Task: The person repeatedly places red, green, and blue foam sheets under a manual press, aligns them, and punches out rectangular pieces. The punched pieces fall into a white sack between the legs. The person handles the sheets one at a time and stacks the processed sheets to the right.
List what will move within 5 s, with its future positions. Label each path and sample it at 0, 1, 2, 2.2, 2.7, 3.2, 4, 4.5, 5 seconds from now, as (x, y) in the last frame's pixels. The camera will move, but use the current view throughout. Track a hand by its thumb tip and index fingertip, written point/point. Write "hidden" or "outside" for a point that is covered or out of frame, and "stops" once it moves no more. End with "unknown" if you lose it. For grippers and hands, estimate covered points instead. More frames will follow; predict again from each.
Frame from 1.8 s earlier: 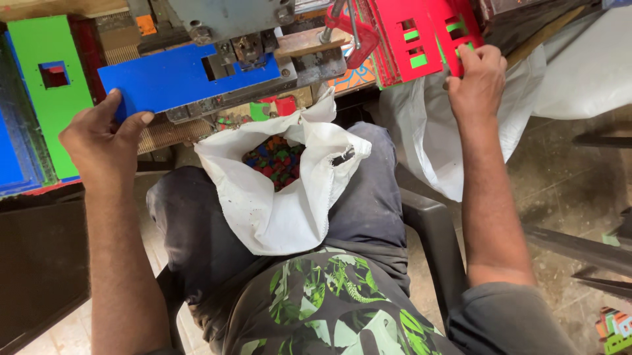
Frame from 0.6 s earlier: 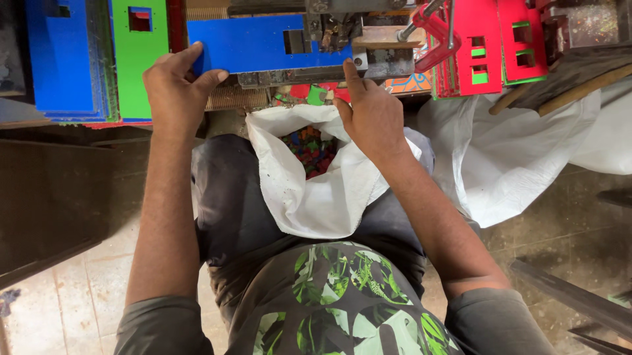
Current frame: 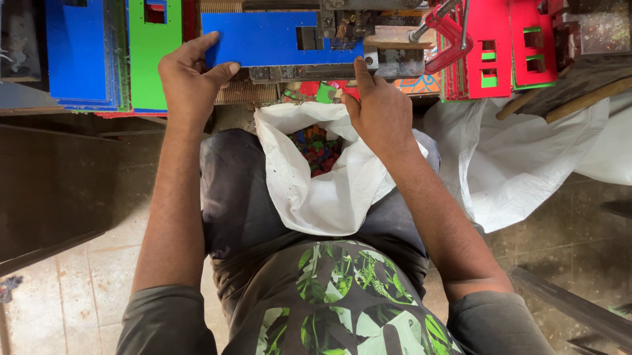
blue foam sheet with cutouts: (281, 38) (479, 129) (496, 37) (496, 37) (496, 37) (496, 37) (496, 37) (486, 38) (496, 36)
blue foam sheet with cutouts: (76, 42) (76, 42) (255, 80) (254, 59) (257, 40) (268, 43) (288, 42) (284, 42) (289, 38)
left hand: (234, 66)/(213, 36) (102, 103)/(62, 94) (206, 135)/(171, 93) (198, 109)/(171, 62) (190, 66)/(167, 31) (212, 69)/(196, 47) (231, 73)/(218, 49) (227, 72)/(211, 49) (232, 69)/(219, 47)
right hand: (344, 100)/(361, 60) (470, 170)/(498, 138) (335, 110)/(342, 75) (328, 100)/(330, 73) (329, 102)/(332, 65) (338, 100)/(342, 62) (418, 111)/(434, 89) (453, 77)/(509, 42) (470, 65)/(515, 42)

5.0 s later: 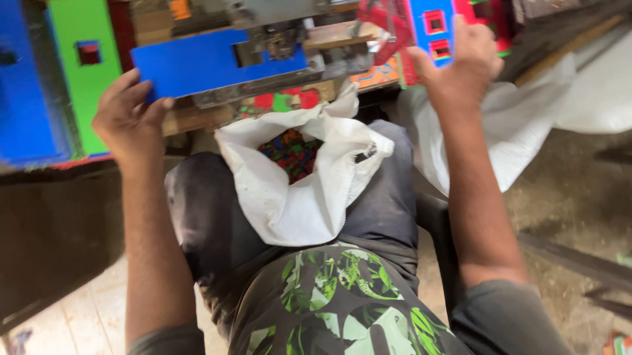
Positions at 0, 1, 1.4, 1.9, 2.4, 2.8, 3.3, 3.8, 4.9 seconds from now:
blue foam sheet with cutouts: (433, 20) (418, 24) stops
blue foam sheet with cutouts: (217, 60) (218, 64) (214, 78) (368, 136) (479, 42) (490, 21) (443, 16) stops
blue foam sheet with cutouts: (20, 91) (20, 91) (20, 91) (20, 91) (20, 91) (20, 91) (9, 117) (113, 121) (207, 61)
left hand: (169, 100)/(148, 82) (155, 82)/(143, 68) (155, 89)/(160, 87) (303, 140)/(301, 109) (68, 157)/(27, 156) (88, 146)/(27, 131) (82, 135)/(17, 140) (128, 186)/(65, 153) (181, 99)/(162, 64)
right hand: (415, 53)/(454, 22) (297, 89)/(301, 66) (288, 105)/(294, 89) (415, 185)/(434, 140) (470, 100)/(499, 84) (489, 54)/(505, 42) (403, 92)/(409, 81) (275, 133)/(268, 99) (299, 111)/(296, 65)

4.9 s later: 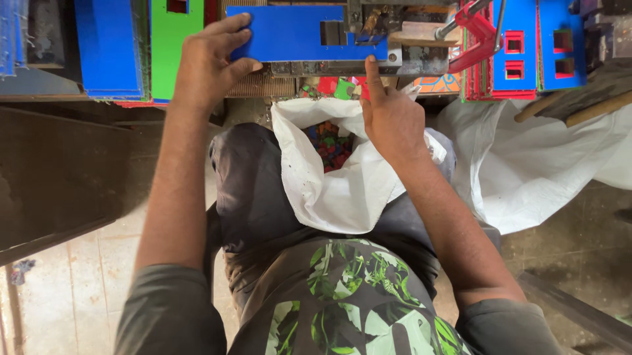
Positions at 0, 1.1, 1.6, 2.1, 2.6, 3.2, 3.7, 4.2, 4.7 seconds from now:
blue foam sheet with cutouts: (306, 34) (307, 35) (306, 35) (304, 33) (306, 37) (357, 140) (558, 70) (559, 34) (553, 49)
blue foam sheet with cutouts: (107, 39) (107, 39) (107, 39) (107, 39) (107, 39) (107, 39) (107, 39) (114, 44) (161, 58)
left hand: (258, 66)/(251, 29) (265, 58)/(233, 12) (250, 42)/(250, 32) (248, 40)/(249, 30) (244, 41)/(250, 39) (280, 125)/(287, 105) (150, 96)/(95, 72) (160, 78)/(94, 54) (173, 127)/(121, 90)
right hand: (363, 103)/(376, 57) (358, 103)/(379, 54) (354, 111)/(376, 60) (352, 110)/(375, 57) (350, 108)/(367, 61) (375, 198)/(386, 143) (526, 134)/(560, 123) (553, 74)/(549, 77) (457, 112)/(467, 105)

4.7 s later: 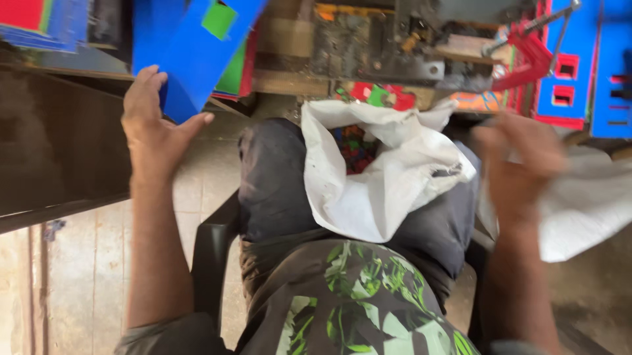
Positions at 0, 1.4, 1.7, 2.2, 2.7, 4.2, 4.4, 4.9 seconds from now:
blue foam sheet with cutouts: (209, 44) (351, 39) (345, 39) (344, 38) (345, 37) (321, 82) (309, 132) (501, 168)
left hand: (208, 113)/(165, 71) (296, 70)/(294, 26) (294, 67)/(287, 27) (296, 67)/(286, 26) (296, 68)/(284, 27) (253, 69)/(258, 55) (249, 107)/(254, 89) (220, 68)/(185, 48)
right hand: (494, 129)/(506, 123) (391, 109)/(413, 67) (389, 109)/(411, 66) (388, 111)/(411, 67) (388, 110)/(412, 66) (371, 134)/(393, 87) (356, 175)/(371, 112) (484, 232)/(521, 200)

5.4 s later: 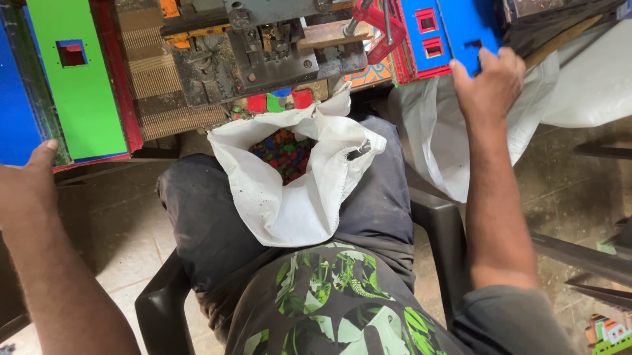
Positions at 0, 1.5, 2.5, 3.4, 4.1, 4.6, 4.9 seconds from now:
blue foam sheet with cutouts: (12, 104) (192, 61) (230, 54) (226, 54) (224, 55) (221, 56) (211, 80)
right hand: (458, 70)/(479, 57) (279, 111)/(273, 72) (310, 107)/(316, 60) (308, 113)/(316, 57) (304, 113)/(312, 59) (303, 108)/(311, 60) (292, 120)/(296, 74)

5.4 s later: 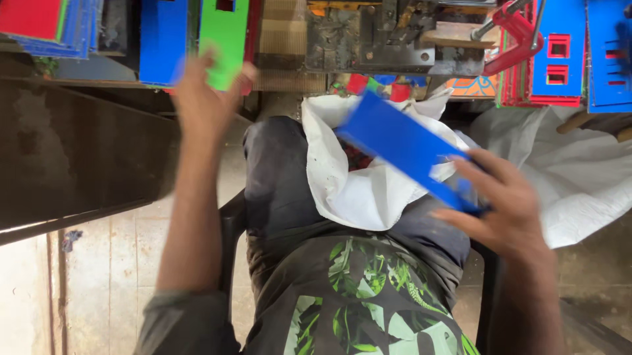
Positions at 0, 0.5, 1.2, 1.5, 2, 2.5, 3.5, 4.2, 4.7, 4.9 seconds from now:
blue foam sheet with cutouts: (413, 153) (593, 74) (594, 50) stops
blue foam sheet with cutouts: (163, 37) (163, 37) (262, 59) (310, 73) (327, 42) (342, 35) (363, 33) stops
left hand: (246, 76)/(215, 57) (183, 73)/(145, 56) (233, 128)/(203, 98) (262, 116)/(249, 77) (275, 75)/(277, 32) (295, 64)/(279, 30) (322, 61)/(300, 31) (318, 61)/(298, 30) (316, 60)/(288, 22) (315, 57)/(292, 25)
right hand: (440, 219)/(460, 163) (548, 126)/(598, 108) (557, 71)/(605, 57) (533, 81)/(560, 66) (383, 101)/(392, 63) (397, 106)/(412, 64) (409, 108)/(436, 59) (406, 109)/(434, 60) (406, 106)/(435, 57) (406, 104)/(432, 57)

